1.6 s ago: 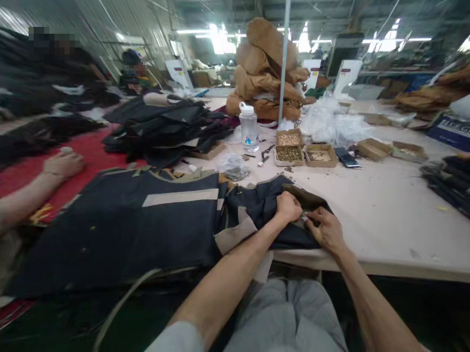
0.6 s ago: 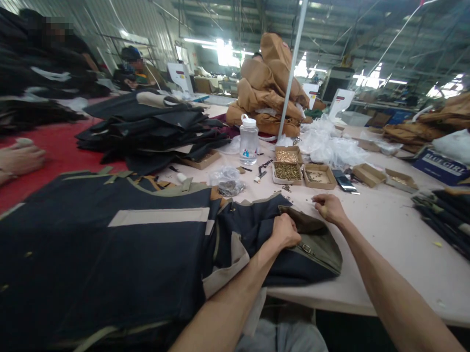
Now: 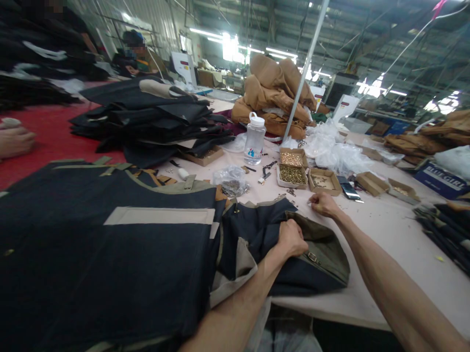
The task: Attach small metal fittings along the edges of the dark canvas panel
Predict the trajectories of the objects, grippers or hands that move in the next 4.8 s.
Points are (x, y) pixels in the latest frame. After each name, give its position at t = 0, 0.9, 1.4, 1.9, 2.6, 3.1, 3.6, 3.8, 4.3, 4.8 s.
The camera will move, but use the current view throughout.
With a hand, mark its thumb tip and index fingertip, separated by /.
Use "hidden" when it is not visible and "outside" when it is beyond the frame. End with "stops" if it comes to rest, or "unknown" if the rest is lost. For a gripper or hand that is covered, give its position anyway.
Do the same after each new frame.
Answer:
dark canvas bag panel with olive lining: (278, 246) (280, 254) (270, 251) (285, 253) (280, 245) (279, 244) (280, 243) (281, 244) (280, 243) (283, 253)
small metal fitting: hidden hidden hidden (332, 227) (314, 247) (313, 245) (314, 239) (314, 237) (314, 240) hidden
left hand: (300, 247)/(303, 243) (302, 262)/(303, 258) (309, 263)/(315, 251) (306, 257)/(306, 253) (309, 247)/(308, 244) (309, 245)/(308, 243) (307, 242)/(307, 241) (306, 241)/(307, 238) (308, 243)/(309, 239) (308, 242)/(303, 222)
right hand: (316, 205)/(311, 205) (311, 210)/(314, 209) (308, 214)/(309, 209) (336, 237)/(336, 221) (318, 255)/(312, 245) (313, 253)/(313, 245) (313, 251)/(314, 245) (315, 250)/(315, 246) (312, 250)/(313, 247) (349, 275)/(347, 271)

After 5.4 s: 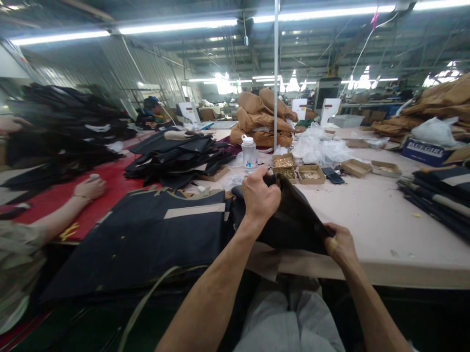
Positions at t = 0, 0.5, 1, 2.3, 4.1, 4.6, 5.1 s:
dark canvas bag panel with olive lining: (283, 217) (291, 209) (293, 228) (288, 222) (290, 217) (312, 233) (311, 240)
left hand: (272, 184)/(273, 185) (275, 231)/(275, 229) (316, 255)/(290, 214) (273, 259)/(266, 252) (234, 195)/(231, 203) (269, 218)/(260, 226) (284, 277)/(280, 281)
right hand: (322, 232)/(320, 229) (332, 181)/(327, 173) (310, 199)/(301, 190) (327, 193)/(324, 184) (333, 193)/(341, 201) (350, 228)/(351, 234) (356, 251)/(354, 235)

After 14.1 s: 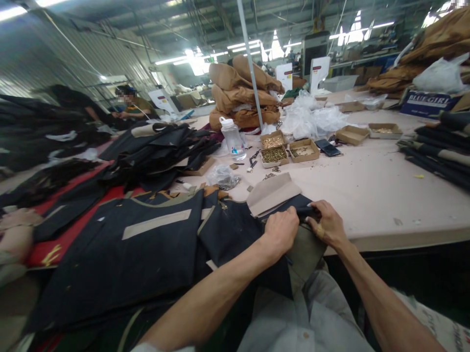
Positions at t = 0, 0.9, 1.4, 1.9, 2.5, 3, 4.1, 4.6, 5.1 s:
dark canvas bag panel with olive lining: (261, 235) (264, 230) (264, 229) (265, 229) (267, 232) (268, 232) (272, 235) (274, 235) (271, 231)
left hand: (287, 228)/(291, 217) (286, 210)/(284, 198) (301, 226)/(303, 221) (305, 221)/(305, 220) (307, 221)/(304, 218) (308, 223)/(301, 216) (308, 216)/(302, 211) (308, 215)/(299, 209) (305, 217)/(294, 212)
right hand: (311, 217)/(309, 208) (303, 230)/(302, 215) (312, 229)/(307, 225) (314, 226)/(315, 231) (314, 225)/(316, 229) (318, 225)/(323, 218) (316, 217)/(316, 217) (316, 216)/(317, 216) (288, 179)/(288, 178)

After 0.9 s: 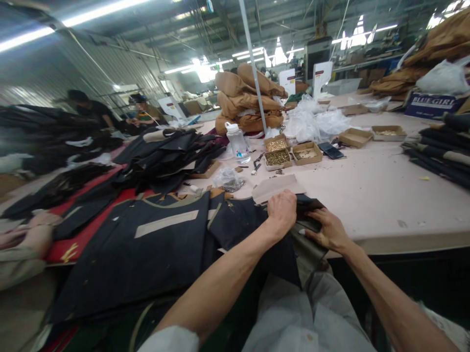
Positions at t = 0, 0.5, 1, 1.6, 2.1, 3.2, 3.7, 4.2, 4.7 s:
dark canvas bag panel with olive lining: (268, 230) (268, 229) (269, 229) (271, 232) (271, 232) (276, 235) (278, 235) (274, 231) (274, 231)
left hand: (289, 210)/(288, 199) (304, 227)/(306, 221) (308, 222)/(308, 221) (310, 222)/(307, 219) (311, 224)/(305, 217) (311, 217)/(306, 212) (311, 216)/(302, 210) (308, 218)/(298, 213) (302, 219)/(298, 215)
right hand: (306, 231)/(305, 216) (315, 230)/(310, 226) (317, 227)/(318, 231) (317, 226)/(319, 229) (321, 226)/(326, 219) (319, 218)/(319, 218) (319, 217)/(320, 217) (292, 181)/(291, 180) (279, 185)/(277, 185)

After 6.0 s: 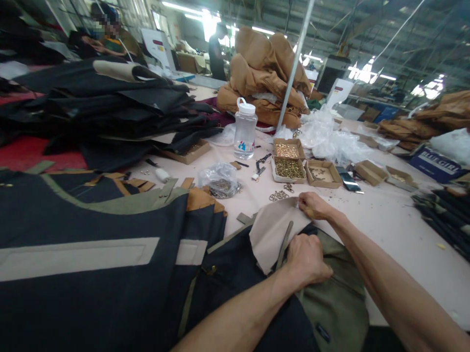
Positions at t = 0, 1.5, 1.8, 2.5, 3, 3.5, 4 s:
dark canvas bag panel with olive lining: (279, 284) (281, 289) (280, 286) (285, 285) (283, 280) (278, 273) (280, 274)
small metal fitting: (298, 200) (335, 267) (334, 265) (337, 271) hidden hidden hidden
left hand: (332, 270)/(319, 261) (333, 264)/(327, 260) (331, 261)/(329, 260) (335, 264)/(330, 261) (328, 265)/(328, 262) (323, 262)/(325, 260) (324, 265)/(327, 262)
right hand: (302, 205)/(301, 208) (344, 273)/(344, 274) (342, 273)/(345, 271) (356, 291)/(346, 283) (333, 215)/(329, 211) (295, 194)/(291, 192) (293, 193)/(291, 191)

